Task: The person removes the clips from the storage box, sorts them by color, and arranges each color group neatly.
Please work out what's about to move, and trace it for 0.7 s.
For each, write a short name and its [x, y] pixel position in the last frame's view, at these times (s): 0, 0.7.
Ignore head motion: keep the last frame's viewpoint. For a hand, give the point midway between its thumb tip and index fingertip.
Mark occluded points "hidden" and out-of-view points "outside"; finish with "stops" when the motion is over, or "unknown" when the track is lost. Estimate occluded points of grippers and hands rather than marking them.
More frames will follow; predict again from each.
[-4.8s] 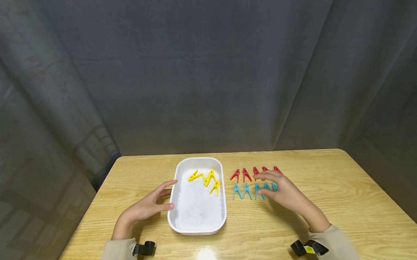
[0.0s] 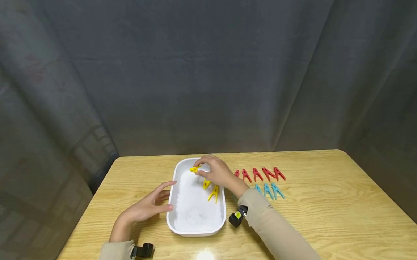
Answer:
yellow clip: [195, 170] [211, 179]
right hand: [196, 173] [209, 181]

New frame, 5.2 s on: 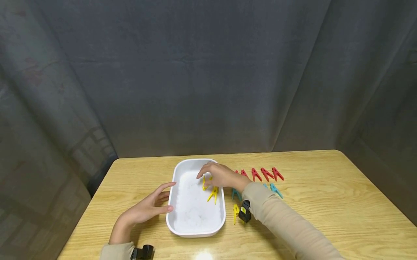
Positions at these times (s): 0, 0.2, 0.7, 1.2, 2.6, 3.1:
yellow clip: [205, 184] [205, 184] [205, 185] [206, 185] [201, 177] [206, 173]

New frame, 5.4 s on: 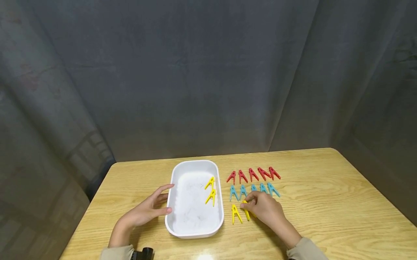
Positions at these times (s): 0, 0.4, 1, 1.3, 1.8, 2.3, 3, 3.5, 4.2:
right hand: [246, 207] [246, 205] [236, 198] [225, 196] [208, 194] [201, 196] [204, 205] [206, 206] [204, 200]

